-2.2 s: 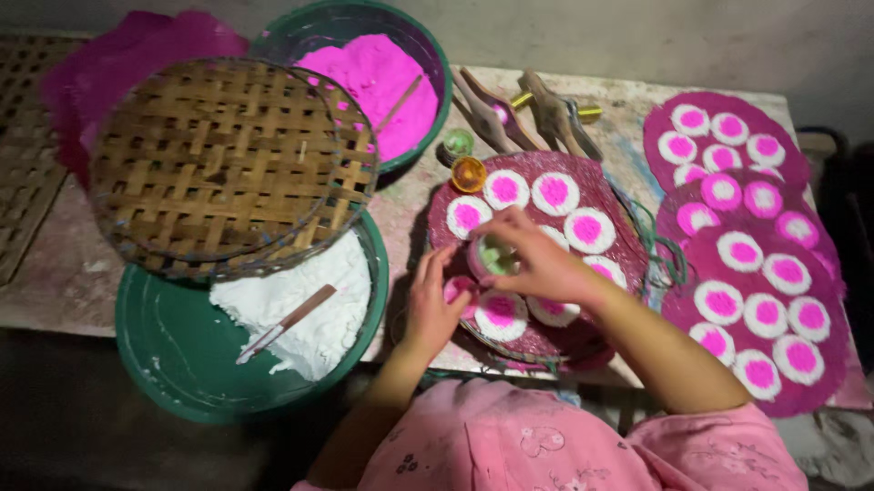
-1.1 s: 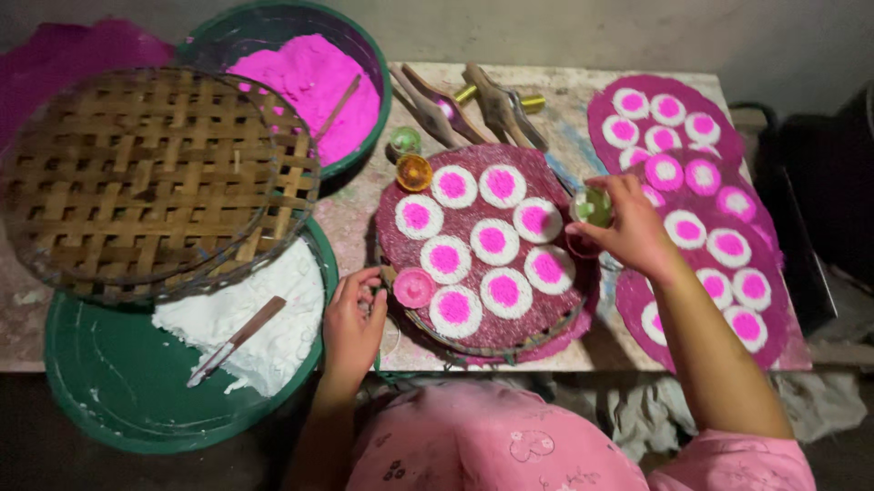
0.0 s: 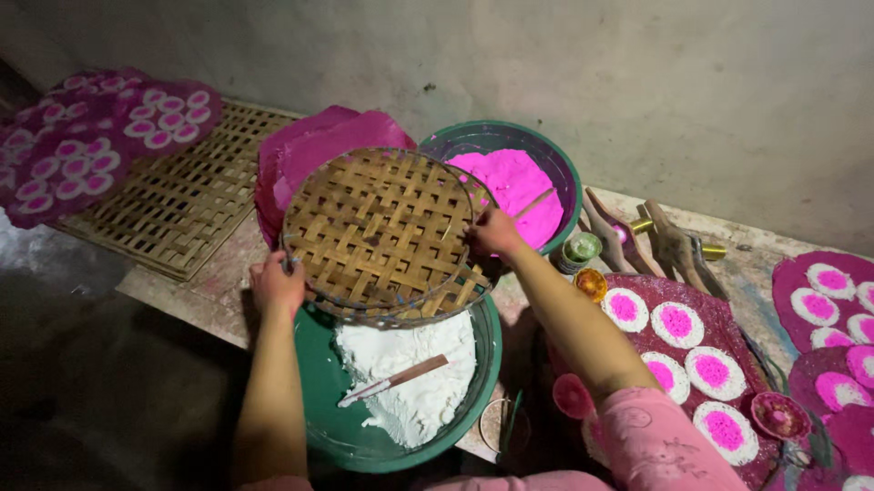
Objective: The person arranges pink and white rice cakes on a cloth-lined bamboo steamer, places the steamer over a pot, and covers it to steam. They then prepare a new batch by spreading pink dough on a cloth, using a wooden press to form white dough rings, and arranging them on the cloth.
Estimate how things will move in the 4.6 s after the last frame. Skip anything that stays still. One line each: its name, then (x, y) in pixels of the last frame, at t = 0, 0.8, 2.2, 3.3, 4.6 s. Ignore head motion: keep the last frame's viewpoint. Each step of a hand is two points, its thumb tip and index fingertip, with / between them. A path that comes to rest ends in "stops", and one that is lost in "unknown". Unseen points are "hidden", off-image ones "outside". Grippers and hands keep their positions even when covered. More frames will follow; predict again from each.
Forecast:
round woven bamboo tray: (378, 228) (682, 328) (652, 372) stops
left hand: (310, 250)/(286, 239) (553, 341)/(537, 298) outside outside outside
right hand: (452, 223)/(461, 224) (872, 386)/(873, 355) outside outside outside

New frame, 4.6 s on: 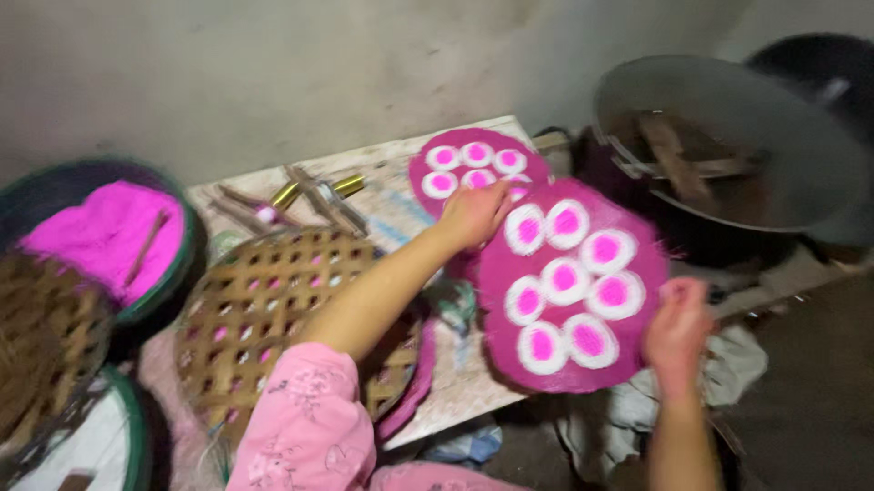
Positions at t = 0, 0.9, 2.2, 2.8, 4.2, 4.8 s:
pink cloth with white-rimmed rice cakes: (565, 284) (293, 319) (284, 315) stops
small olive green plastic cup: (225, 245) (225, 245) (181, 239) (166, 215) (335, 278) (316, 287)
left hand: (515, 200)/(507, 189) (146, 346)/(140, 345) outside (33, 446)/(30, 428) (148, 416)/(152, 400) outside
right hand: (670, 291)/(671, 288) (343, 232)/(348, 227) (132, 275)/(130, 241) (144, 245)/(136, 212) (318, 314)/(315, 262) (233, 290)/(228, 238)

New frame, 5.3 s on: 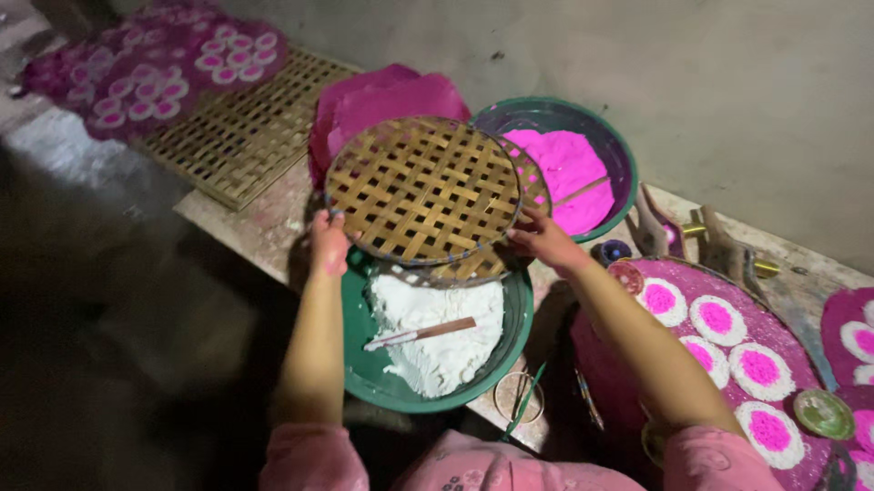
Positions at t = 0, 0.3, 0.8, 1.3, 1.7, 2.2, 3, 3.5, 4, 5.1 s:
round woven bamboo tray with blue ties: (423, 190) (534, 154) (783, 452) (693, 379) (693, 386) (710, 388) stops
pink cloth with pink-rimmed rice cakes: outside outside outside outside outside outside outside outside outside (700, 377)
left hand: (343, 195)/(347, 189) (395, 185)/(404, 161) (605, 327)/(614, 304) (585, 303)/(588, 279) (585, 296)/(579, 277) outside outside outside outside (543, 296)/(538, 280)
right hand: (500, 225)/(504, 197) (691, 219)/(693, 186) outside (853, 443)/outside (862, 456)/outside outside outside outside outside (811, 283)/(818, 276)

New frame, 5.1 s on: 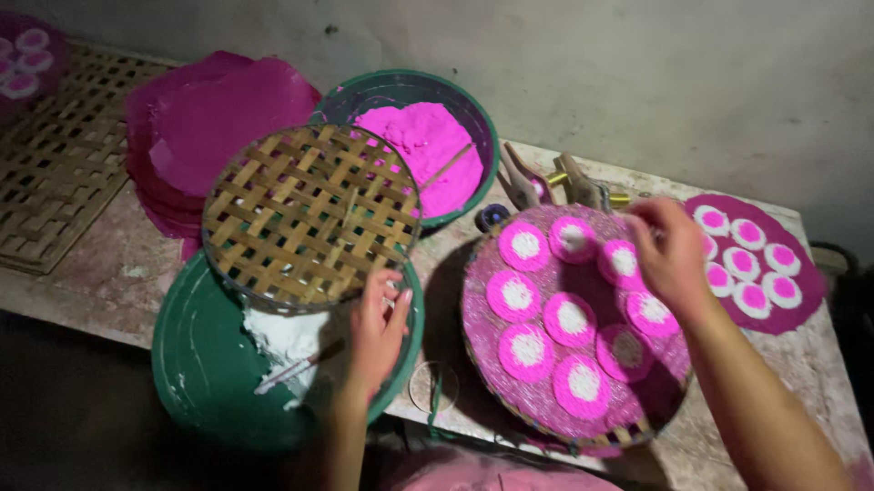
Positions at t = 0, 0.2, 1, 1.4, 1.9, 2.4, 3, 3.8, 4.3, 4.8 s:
small dark blue plastic cup: (492, 217) (492, 217) (518, 170) (493, 269) (538, 252) (492, 248) (695, 282) (697, 354) stops
small yellow-green plastic cup: hidden hidden hidden (486, 282) (528, 268) (486, 263) (495, 263) stops
small dark maroon plastic cup: hidden hidden hidden (481, 290) (485, 330) (536, 431) (543, 418) (555, 420) stops
left hand: (409, 294)/(401, 278) (360, 319)/(353, 297) (318, 340)/(311, 322) (460, 312)/(450, 260) (493, 362)/(481, 301) (524, 458)/(544, 405) (530, 463)/(534, 379) (455, 326)/(452, 298) (473, 339)/(463, 305) (472, 273)/(448, 219)
right hand: (630, 224)/(635, 216) (515, 190)/(511, 185) (514, 182)/(501, 184) (502, 278)/(476, 255) (538, 239)/(532, 236) (500, 237)/(497, 228) (711, 272)/(704, 264) (692, 397)/(679, 401) (709, 390)/(698, 389) (759, 354)/(764, 352)

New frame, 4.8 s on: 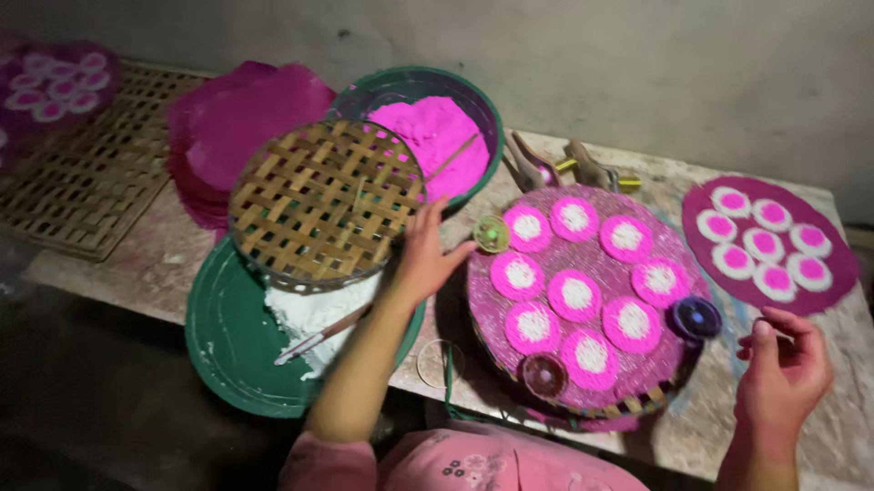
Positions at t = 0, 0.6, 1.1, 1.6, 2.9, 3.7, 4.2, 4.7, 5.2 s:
round woven bamboo tray with dark rim: (326, 203) (317, 177) (568, 207) (594, 291) (583, 303) stops
pink cloth with white-rimmed rice cakes: (763, 245) (763, 245) (763, 245) (763, 245) (771, 247) (799, 411) (817, 426) (851, 433) (820, 284)
left hand: (466, 245)/(441, 194) (268, 237)/(258, 223) (437, 246)/(434, 205) (476, 299)/(463, 266) (463, 338)/(442, 313) (818, 323)/(814, 309) (793, 345)/(779, 326) (860, 348)/(866, 344) (744, 213)/(776, 173)
right hand: (755, 318)/(760, 315) (536, 231)/(529, 220) (777, 273)/(779, 224) (722, 367)/(742, 331) (800, 291)/(799, 292) outside outside outside outside

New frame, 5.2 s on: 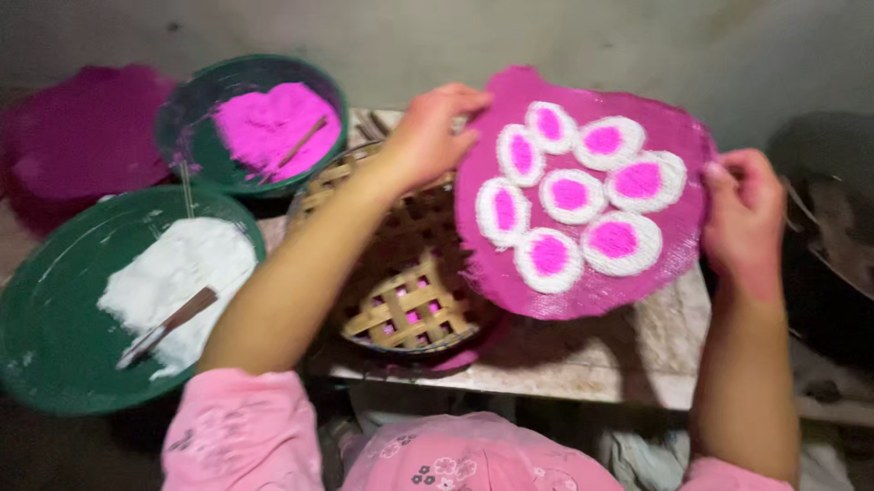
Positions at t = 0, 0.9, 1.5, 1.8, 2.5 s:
pink cloth with white-rimmed rice cakes: (574, 196) (402, 225) stops
green string handle: (533, 265) (533, 265) (568, 206) (562, 188) (553, 201)
green string handle: (307, 361) (307, 361) (308, 341) (319, 372) (237, 334)
left hand: (478, 136)/(492, 97) (265, 315)/(249, 296) (317, 338)/(293, 312) (304, 327)/(296, 313) (231, 306)/(245, 300)
right hand: (710, 172)/(711, 176) (545, 233)/(539, 222) (598, 174)/(596, 166) (625, 140)/(627, 119) (551, 94)/(542, 99)

